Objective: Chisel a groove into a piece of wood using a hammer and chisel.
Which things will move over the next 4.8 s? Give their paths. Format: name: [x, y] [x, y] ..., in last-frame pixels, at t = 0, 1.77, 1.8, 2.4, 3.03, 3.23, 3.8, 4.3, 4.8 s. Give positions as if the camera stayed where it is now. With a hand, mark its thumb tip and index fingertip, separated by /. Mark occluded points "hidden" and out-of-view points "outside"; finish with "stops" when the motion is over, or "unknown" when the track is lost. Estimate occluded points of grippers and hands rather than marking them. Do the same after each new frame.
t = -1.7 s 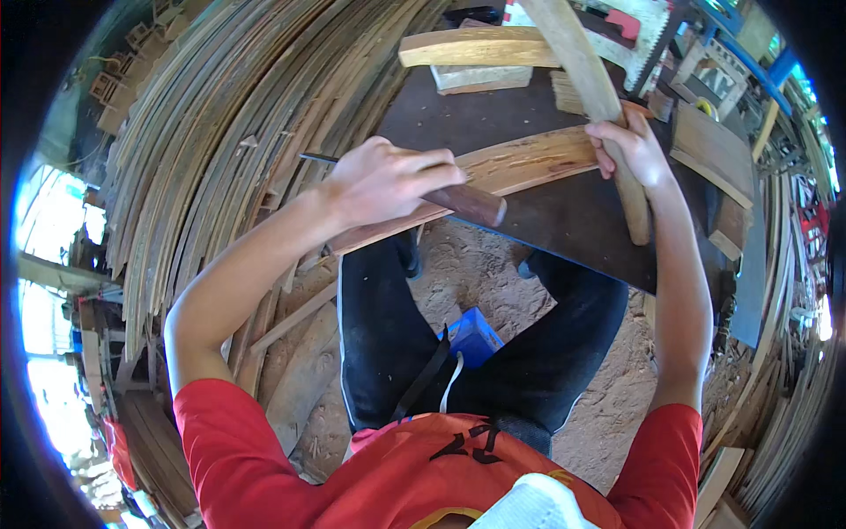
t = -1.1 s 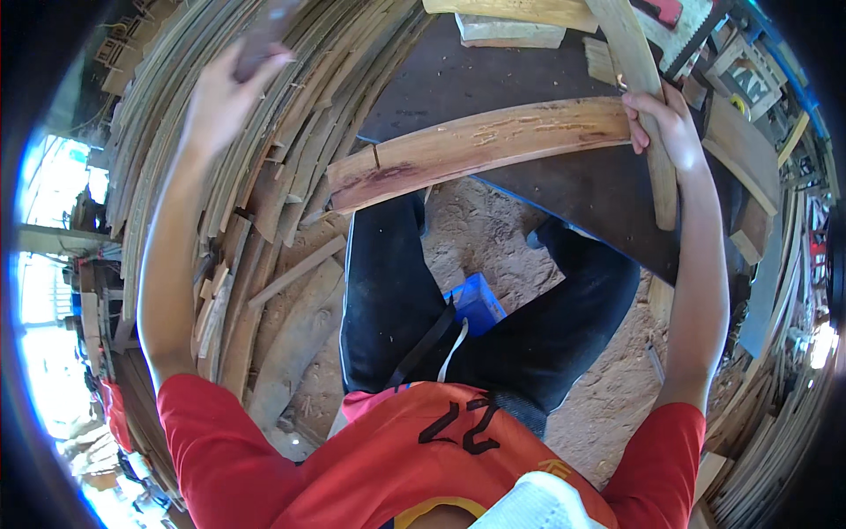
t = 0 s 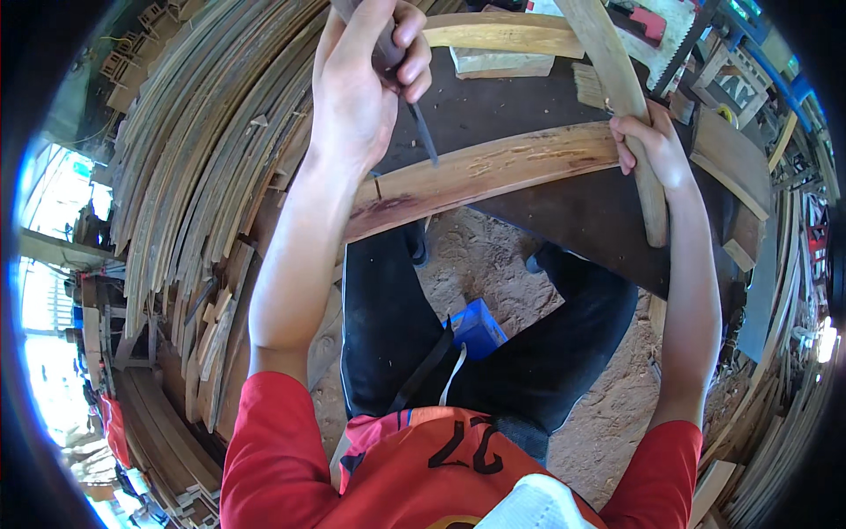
chisel with brown wooden handle: [397, 73] [446, 81] [444, 80] [369, 104] [327, 99] [354, 85] [345, 102] [342, 114] [432, 146]
long wooden club mallet: [624, 90] [632, 112] [632, 114] [651, 164] [642, 165] [640, 149] [619, 73] outside [348, 61]
left hand: outside/[392, 13] outside/[409, 2] outside/[411, 1] [348, 33]/[361, 95] [322, 46]/[326, 93] [349, 27]/[344, 79] [380, 44]/[372, 102] [369, 64]/[360, 113] [393, 88]/[387, 117]
right hand: [616, 119]/[617, 122] [614, 112]/[619, 125] [614, 114]/[619, 128] [617, 117]/[621, 117] [614, 116]/[619, 117] [617, 119]/[620, 117] [622, 118]/[624, 111] outside unknown

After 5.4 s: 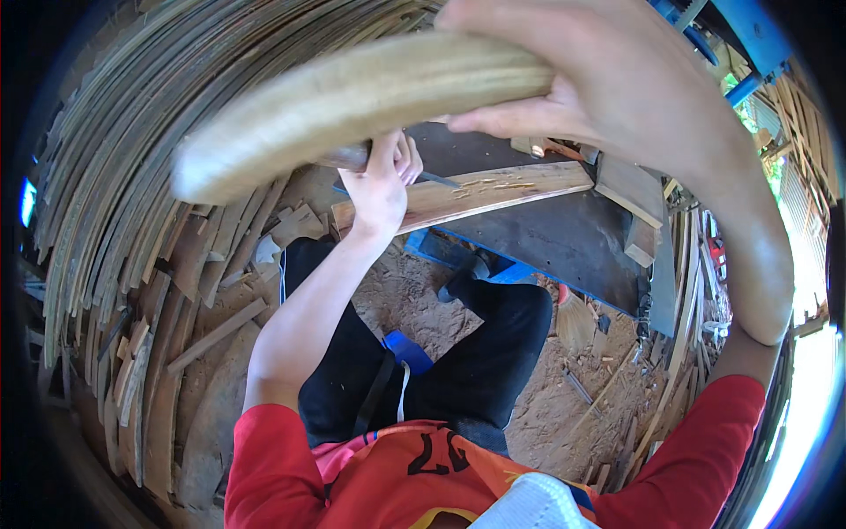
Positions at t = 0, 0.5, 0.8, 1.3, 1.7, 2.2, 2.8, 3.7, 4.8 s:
chisel with brown wooden handle: [364, 159] [427, 176] [432, 174] [436, 178] [386, 179] [405, 181] [330, 115] [298, 144] [316, 147]
long wooden club mallet: [410, 82] [429, 95] [456, 92] [492, 115] [478, 94] [506, 123] [519, 113] [217, 111] [258, 10]
left hand: [394, 123]/[386, 157] [397, 127]/[387, 162] [395, 127]/[388, 164] [405, 136]/[397, 166] [408, 138]/[400, 173] [430, 140]/[422, 178] [348, 72]/[343, 105] [307, 94]/[305, 119] [315, 108]/[314, 142]
right hand: [471, 118]/[480, 71] [492, 97]/[491, 55] [503, 95]/[506, 46] [514, 143]/[504, 78] [531, 91]/[528, 37] [544, 151]/[544, 77] [538, 172]/[553, 149] [289, 58]/[323, 27] [334, 28]/[366, 9]

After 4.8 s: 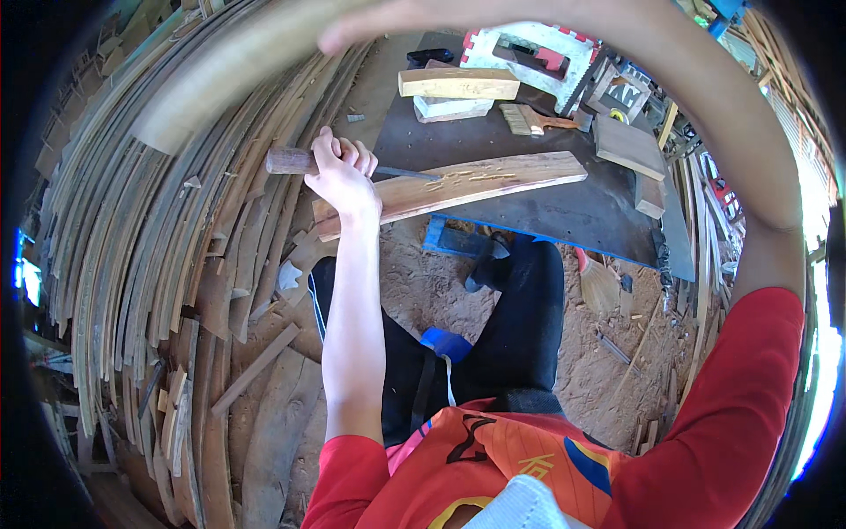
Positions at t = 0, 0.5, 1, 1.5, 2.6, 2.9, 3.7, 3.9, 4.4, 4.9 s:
chisel with brown wooden handle: [337, 165] [321, 189] [337, 160] [402, 112] [506, 131] [538, 134] [511, 149] [511, 139] [555, 105] [583, 103]
long wooden club mallet: [271, 46] [386, 53] [490, 104] [504, 111] [510, 124] [514, 125] [513, 131] [509, 131] [457, 113] [582, 90]
left hand: [328, 130]/[334, 161] [317, 150]/[323, 182] [343, 118]/[340, 156] [418, 72]/[404, 105] [460, 38]/[501, 92] [566, 53]/[551, 104] [579, 102]/[560, 116] [578, 94]/[564, 105] [590, 134]/[555, 133] [602, 103]/[582, 130]
right hand: [352, 55]/[371, 32] [433, 84]/[430, 38] [522, 132]/[526, 93] [517, 128]/[533, 95] [511, 134]/[522, 104] [511, 136]/[521, 103] [505, 141]/[510, 110] [504, 142]/[516, 116] [512, 139]/[524, 123] [602, 141]/[618, 122]

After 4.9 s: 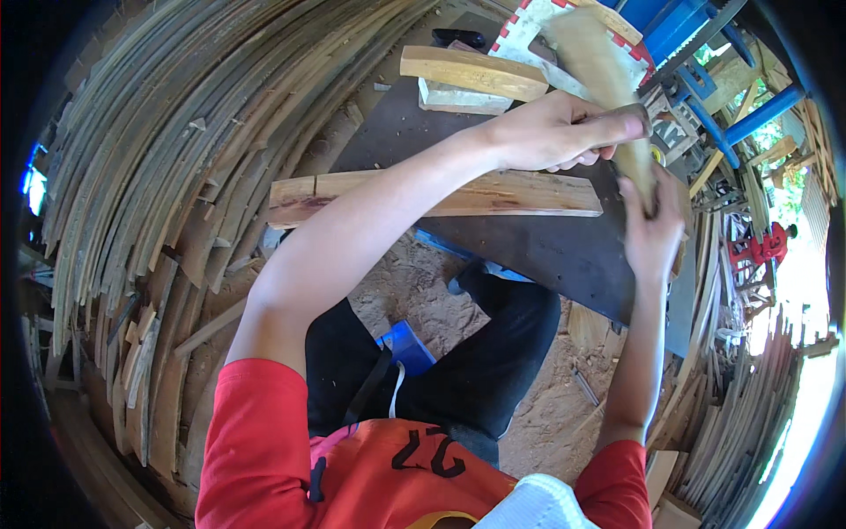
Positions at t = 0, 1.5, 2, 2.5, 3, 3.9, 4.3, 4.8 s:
chisel with brown wooden handle: [615, 128] [573, 190] [576, 200] [488, 94] [529, 103] [529, 103] [532, 105] [590, 178]
long wooden club mallet: [619, 112] [666, 293] [641, 286] [640, 279] [666, 289] [662, 266] [640, 260] [684, 283]
left hand: [639, 135]/[605, 161] [592, 225]/[581, 209] [587, 227]/[577, 202] [604, 26]/[584, 55] [597, 126]/[557, 125] [604, 127]/[563, 125] [607, 125]/[569, 126] [612, 218]/[583, 204]
right hand: [626, 179]/[651, 162] [627, 314]/[643, 315] [605, 315]/[621, 308] [592, 306]/[609, 298] [622, 313]/[639, 303] [605, 298]/[633, 281] [591, 291]/[606, 283] [617, 305]/[637, 294]

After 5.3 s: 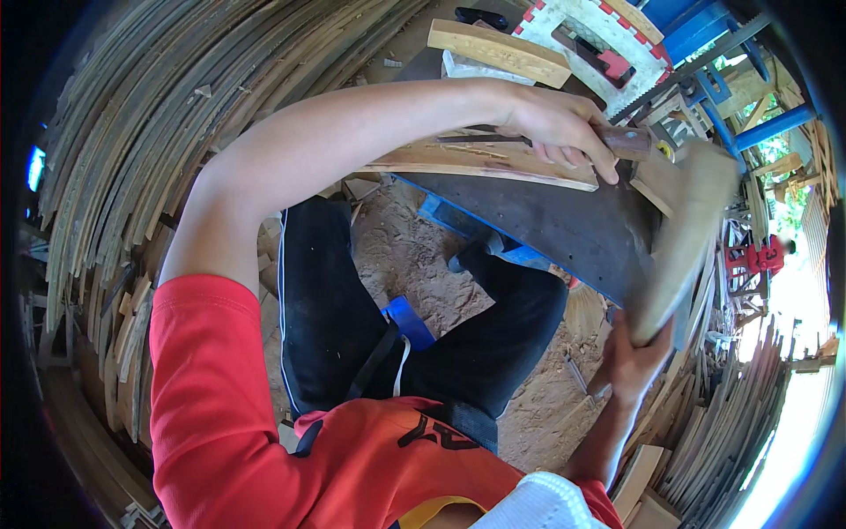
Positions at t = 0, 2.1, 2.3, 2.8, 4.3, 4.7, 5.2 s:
chisel with brown wooden handle: [575, 140] [369, 118] [366, 115] [368, 113] [298, 142] [302, 138] [310, 135]
long wooden club mallet: [674, 267] [529, 112] [527, 113] [524, 112] [585, 166] [632, 222] [644, 246]
reddish plank with chiseled grooves: [443, 157] [503, 149] [507, 150] [502, 152] [478, 148] [491, 152] [506, 154]
left hand: [615, 182]/[593, 173] [390, 139]/[413, 128] [392, 139]/[414, 123] [392, 136]/[415, 125] [313, 167]/[321, 119] [314, 164]/[326, 120] [321, 161]/[334, 116]
right hand: [621, 312]/[644, 301] [540, 143]/[551, 109] [539, 144]/[549, 110] [542, 144]/[553, 110] [589, 196]/[606, 166] [624, 261]/[643, 255] [675, 211]/[705, 184]

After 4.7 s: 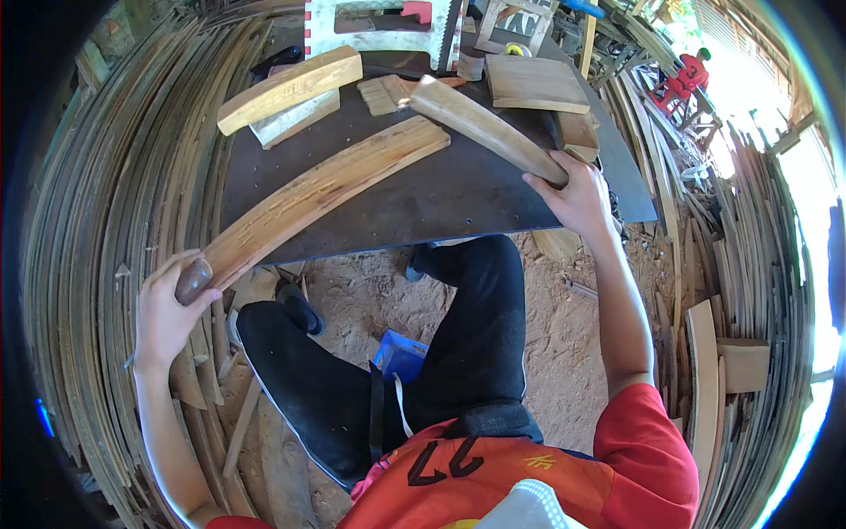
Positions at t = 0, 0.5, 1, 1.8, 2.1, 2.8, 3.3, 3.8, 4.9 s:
chisel with brown wooden handle: [188, 287] [191, 280] [185, 278] [180, 267] [184, 260] [165, 200] [176, 193] [179, 185] [166, 178]
long wooden club mallet: [509, 142] [536, 156] stops
reddish plank with chiseled grooves: [317, 192] [326, 184] [320, 193] [326, 198] [334, 193] [305, 209] stops
small pale wooden stool: [535, 85] [535, 85] [534, 87] [561, 63] [590, 41] [287, 79] [277, 113] [307, 100] [283, 94]
left hand: [210, 299]/[194, 260] [213, 294]/[197, 252] [209, 298]/[189, 255] [206, 291]/[192, 251] [205, 291]/[191, 247] [225, 190]/[204, 153] [230, 171]/[216, 172] [237, 155]/[216, 173] [217, 139]/[206, 144]
right hand: [530, 181]/[547, 161] [554, 97]/[567, 51] [546, 115]/[518, 58] [563, 108]/[582, 51] [561, 87]/[619, 35] [339, 145]/[297, 50] [327, 204]/[265, 118] outside [365, 92]/[364, 64]

